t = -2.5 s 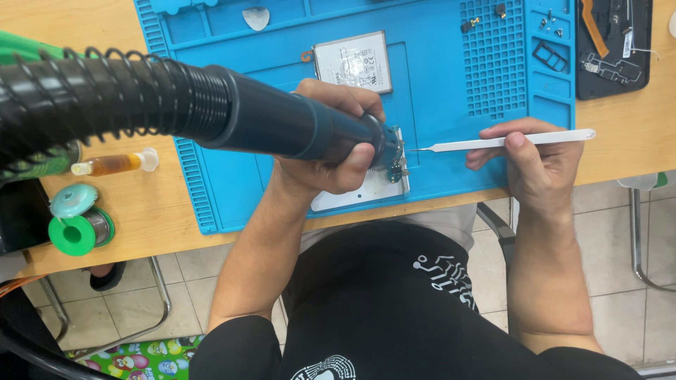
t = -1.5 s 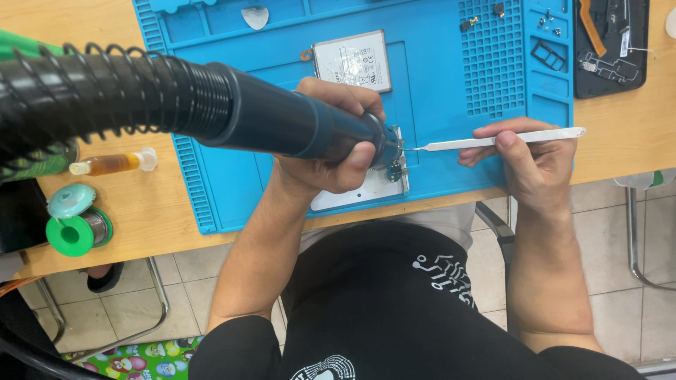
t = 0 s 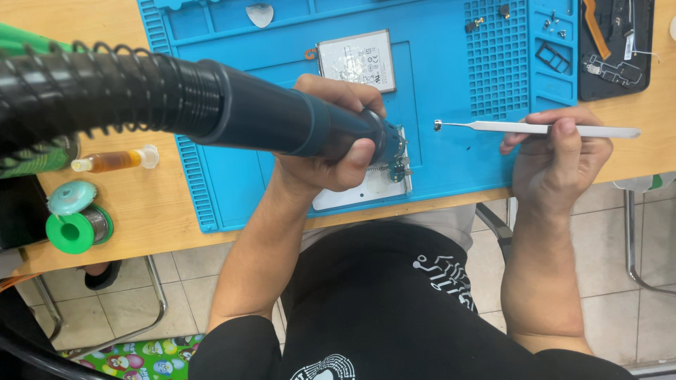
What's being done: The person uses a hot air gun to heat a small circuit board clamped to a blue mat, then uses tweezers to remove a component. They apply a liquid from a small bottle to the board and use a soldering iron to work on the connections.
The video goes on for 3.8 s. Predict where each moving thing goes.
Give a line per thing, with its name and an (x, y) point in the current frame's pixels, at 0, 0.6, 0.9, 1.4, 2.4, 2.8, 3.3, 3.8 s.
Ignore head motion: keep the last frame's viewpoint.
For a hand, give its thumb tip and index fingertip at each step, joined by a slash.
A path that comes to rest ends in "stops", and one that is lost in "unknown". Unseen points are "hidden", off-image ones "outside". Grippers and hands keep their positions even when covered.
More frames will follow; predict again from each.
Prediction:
hot air gun: (287, 120) (265, 121) (301, 129) (281, 125) (290, 122) (289, 118) (280, 115) (275, 117)
metal tweezers: (539, 129) (498, 177) (494, 181) (552, 171) (486, 187) (483, 187) stops
small metal connector component: (437, 125) (465, 110) (462, 116) stops
left hand: (372, 145)/(353, 102) (356, 143)/(341, 101) (383, 154)/(367, 111) (372, 150)/(354, 107) (376, 146)/(361, 105) (374, 145)/(351, 104) (370, 141)/(349, 102) (367, 141)/(347, 102)
right hand: (564, 119)/(535, 124) (498, 183)/(486, 181) (498, 179)/(479, 183) (562, 193)/(556, 157) (470, 183)/(471, 177) (465, 182)/(466, 175) stops

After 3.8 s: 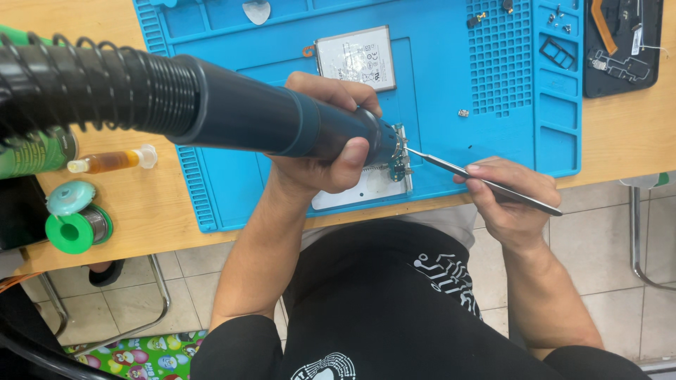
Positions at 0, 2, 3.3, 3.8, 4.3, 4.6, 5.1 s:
metal tweezers: (484, 182) (539, 167) (534, 169) (635, 188) outside (607, 188) (411, 206)
amber flux syringe: (111, 161) (111, 161) (111, 161) (111, 161) (111, 161) (131, 172) (345, 196)
right hand: (467, 178)/(469, 171) (555, 178)/(549, 160) (539, 170)/(531, 153) (645, 209)/(644, 175) outside (576, 196)/(590, 167) (413, 207)/(403, 206)

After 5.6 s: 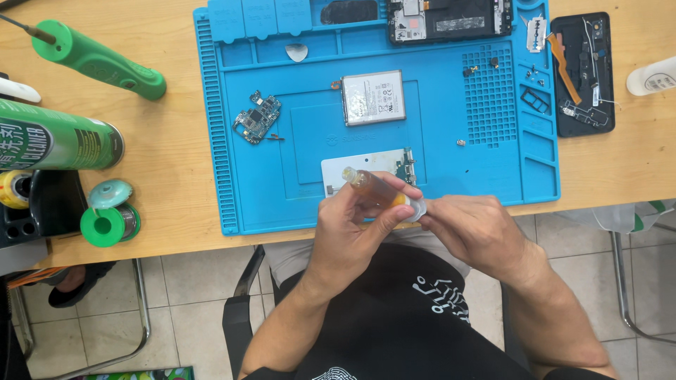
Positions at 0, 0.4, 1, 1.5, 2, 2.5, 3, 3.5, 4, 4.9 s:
amber flux syringe: (382, 193) (385, 190) (390, 189) (388, 190) (393, 190) (399, 191) (404, 189) (406, 188) (411, 183) (414, 185)
left hand: (414, 209)/(407, 186) (415, 208)/(408, 187) (418, 207)/(414, 183) (417, 209)/(412, 187) (421, 211)/(415, 188) (425, 212)/(419, 188) (433, 213)/(426, 191) (432, 211)/(426, 189) (437, 205)/(433, 183) (441, 207)/(434, 185)
right hand: (420, 215)/(412, 213) (421, 215)/(409, 210) (426, 223)/(413, 215) (423, 222)/(410, 215) (423, 223)/(418, 226) (426, 222)/(422, 229) (432, 222)/(428, 227) (432, 228)/(430, 234) (436, 222)/(433, 231) (432, 220)/(432, 225)

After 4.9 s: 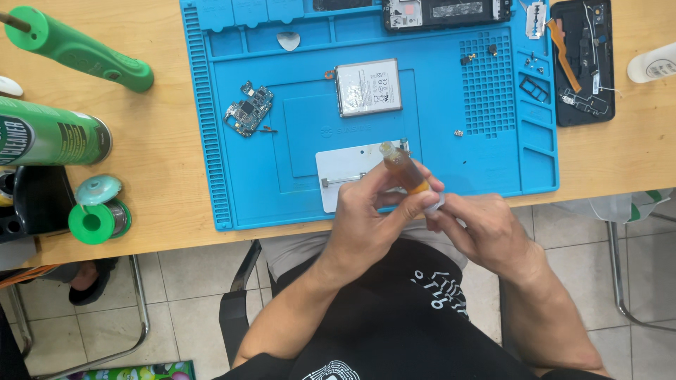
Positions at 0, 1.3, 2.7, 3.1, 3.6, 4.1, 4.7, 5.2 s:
metal tweezers: hidden (541, 263) (483, 200) (482, 196) (483, 196) (511, 195) hidden hidden
amber flux syringe: (410, 176) (396, 189) (321, 177) (364, 157) (392, 160) (409, 148) (375, 164) (387, 175)
left hand: (437, 199)/(430, 177) (382, 158)/(384, 160) (312, 166)/(317, 157) (383, 155)/(369, 143) (379, 144)/(385, 141) (389, 126)/(377, 137) (393, 182)/(391, 157) (405, 196)/(404, 172)
right hand: (428, 212)/(429, 217) (557, 277)/(591, 283) (476, 201)/(489, 196) (476, 198)/(489, 192) (475, 198)/(487, 192) (511, 198)/(516, 190) (432, 235)/(420, 212) (430, 226)/(425, 221)

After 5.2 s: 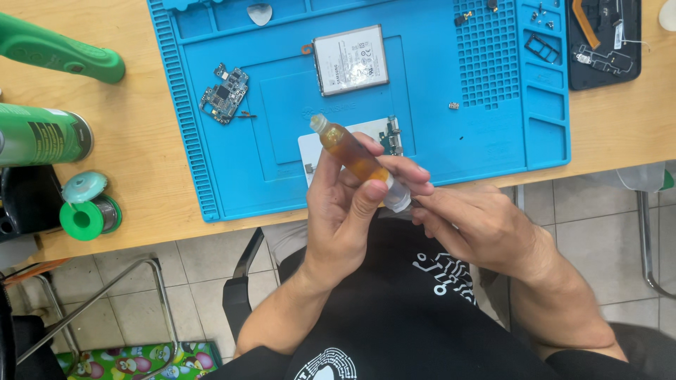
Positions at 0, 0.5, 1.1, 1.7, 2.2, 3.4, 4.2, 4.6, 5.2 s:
metal tweezers: hidden hidden (428, 190) (502, 174) (559, 182) (476, 149) stops
amber flux syringe: (358, 160) (373, 171) (355, 143) (367, 135) (366, 136) (192, 154) (196, 152) stops
left hand: (377, 184)/(379, 156) (392, 193)/(393, 165) (374, 159)/(369, 125) (361, 123)/(367, 124) (367, 125)/(367, 122) (206, 149)/(187, 133) stops
right hand: (419, 210)/(414, 206) (425, 207)/(422, 220) (427, 197)/(418, 183) (495, 173)/(484, 166) (538, 174)/(525, 171) (476, 151)/(490, 148) stops

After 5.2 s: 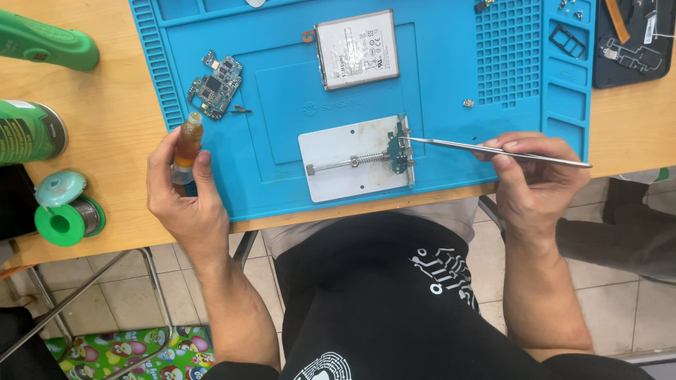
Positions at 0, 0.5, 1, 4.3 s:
amber flux syringe: (187, 152) (187, 152) (187, 151) (98, 168)
metal clamp holder with small circuit board: (356, 158) (356, 158) (356, 158) (369, 149)
left hand: (200, 148)/(178, 131) (201, 148)/(179, 131) (200, 148)/(178, 131) (351, 121)/(356, 134)
right hand: (495, 151)/(509, 149) (493, 152)/(506, 149) (493, 153)/(507, 151) outside

